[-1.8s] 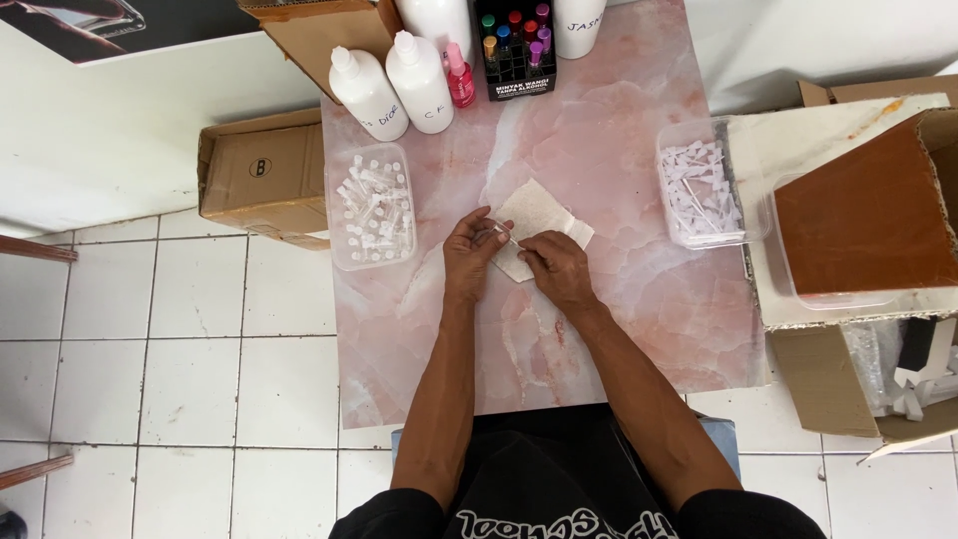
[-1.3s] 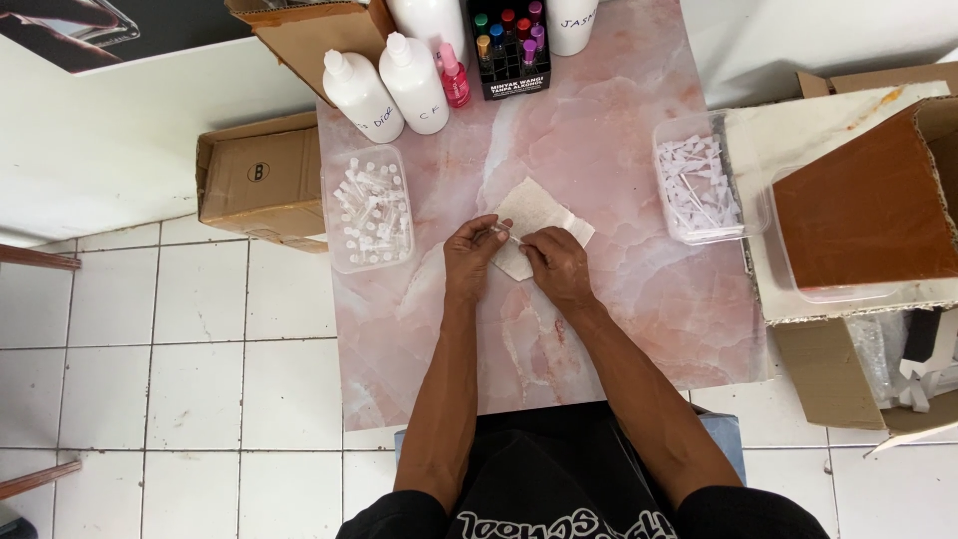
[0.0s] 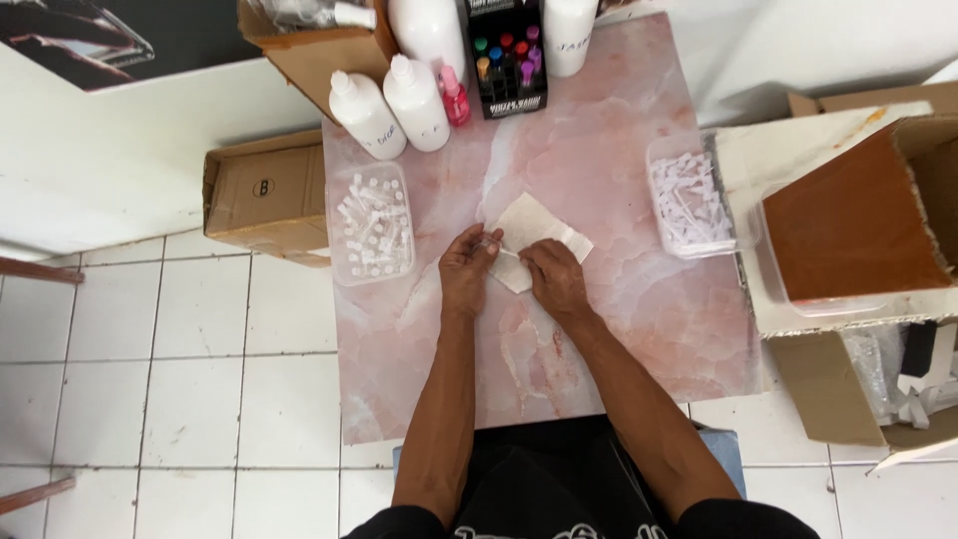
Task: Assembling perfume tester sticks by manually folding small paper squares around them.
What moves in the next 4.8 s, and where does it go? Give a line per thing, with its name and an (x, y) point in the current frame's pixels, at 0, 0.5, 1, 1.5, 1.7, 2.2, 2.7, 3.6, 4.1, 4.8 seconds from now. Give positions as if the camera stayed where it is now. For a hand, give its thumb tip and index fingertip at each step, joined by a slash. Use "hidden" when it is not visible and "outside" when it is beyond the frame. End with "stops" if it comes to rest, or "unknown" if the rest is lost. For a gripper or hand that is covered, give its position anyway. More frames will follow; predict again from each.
left hand: (498, 246)/(484, 225) (501, 252)/(490, 229) (499, 253)/(489, 231) (505, 253)/(491, 234) (507, 257)/(490, 231) (503, 256)/(494, 231) (503, 245)/(497, 234) (498, 240)/(498, 231) (508, 245)/(504, 233) (494, 239)/(493, 230)

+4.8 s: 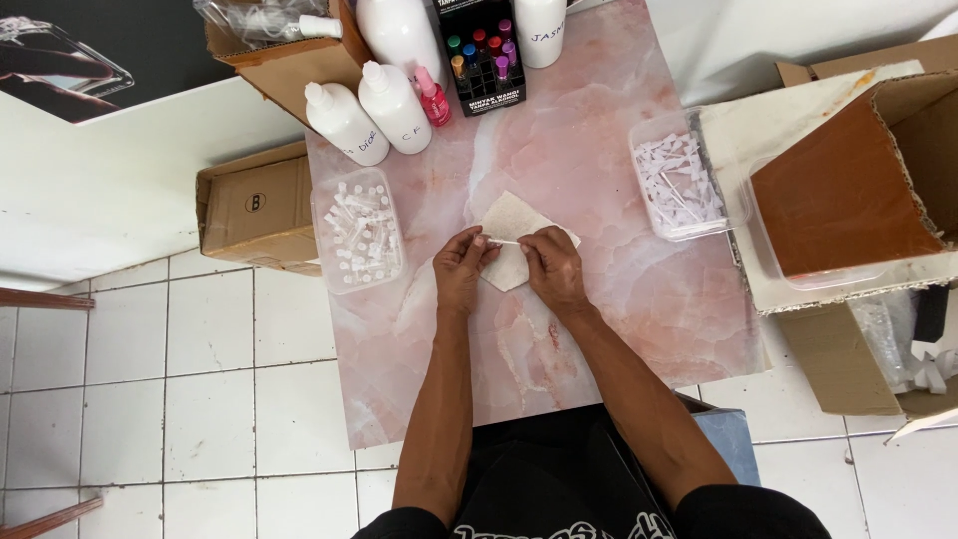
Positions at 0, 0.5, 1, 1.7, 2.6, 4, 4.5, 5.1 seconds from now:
left hand: (482, 236)/(481, 227) (481, 241)/(475, 224) (486, 243)/(470, 223) (475, 240)/(465, 225) (496, 251)/(487, 231) (498, 251)/(493, 231) (496, 251)/(491, 232) (485, 245)/(478, 232)
right hand: (525, 240)/(517, 242) (520, 246)/(515, 249) (511, 255)/(509, 257) (513, 250)/(511, 256) (516, 249)/(512, 254) (515, 249)/(513, 249) (516, 256)/(508, 258) (511, 259)/(509, 261)

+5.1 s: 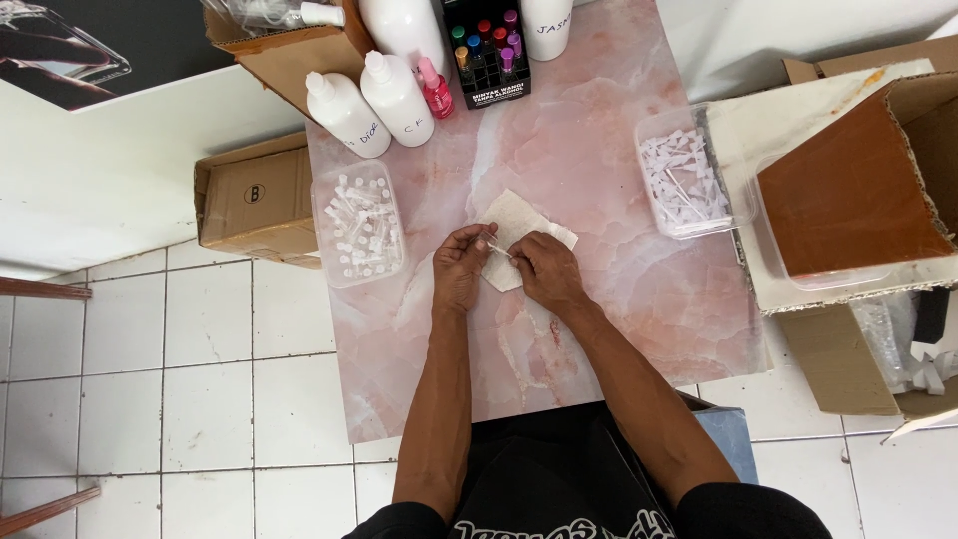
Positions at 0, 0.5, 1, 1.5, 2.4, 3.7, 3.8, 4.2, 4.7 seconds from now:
right hand: (512, 255)/(511, 257) (519, 248)/(513, 249) (515, 251)/(508, 249) (523, 244)/(517, 246) (524, 243)/(519, 246) (524, 239)/(521, 246) (526, 239)/(522, 245) (528, 240)/(519, 241) (535, 239)/(525, 240)

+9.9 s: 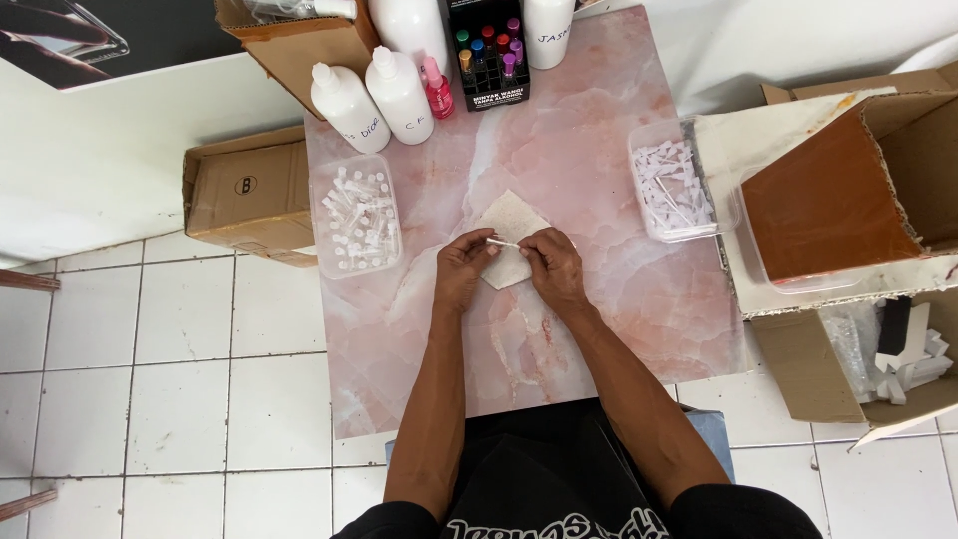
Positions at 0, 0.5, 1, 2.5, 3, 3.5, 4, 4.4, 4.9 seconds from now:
left hand: (499, 249)/(491, 230) (494, 240)/(490, 227) (494, 240)/(494, 239) (496, 236)/(496, 232) (497, 242)/(496, 233) (482, 237)/(479, 231) (492, 243)/(489, 228) (485, 241)/(483, 225) (505, 251)/(500, 231)

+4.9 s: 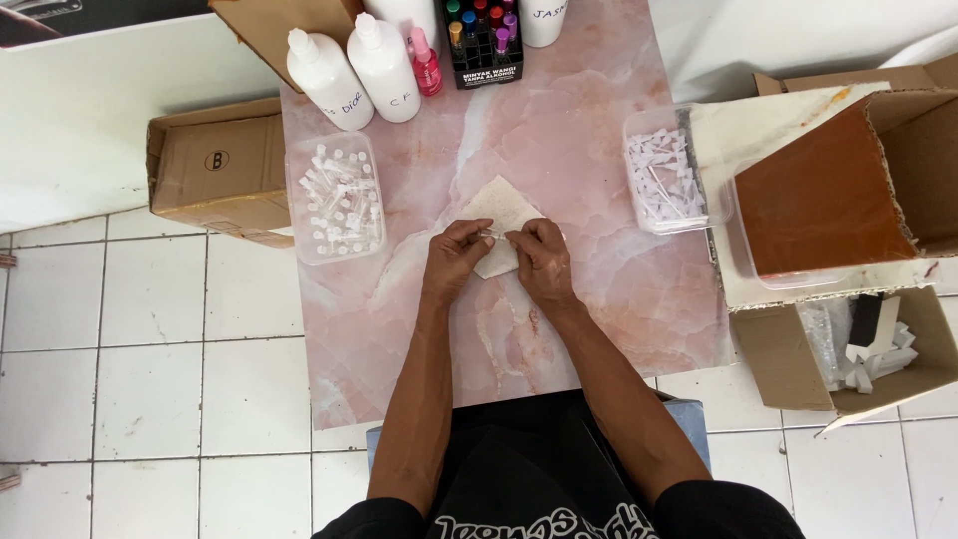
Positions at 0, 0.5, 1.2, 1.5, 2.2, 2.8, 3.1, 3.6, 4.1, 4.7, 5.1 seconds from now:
left hand: (494, 240)/(490, 219) (485, 234)/(481, 222) (480, 227)/(468, 225) (482, 226)/(470, 233) (473, 223)/(478, 216) (476, 225)/(477, 217) (477, 229)/(477, 215) (487, 234)/(477, 216) (482, 234)/(476, 216) (484, 235)/(483, 219) (483, 234)/(488, 219)

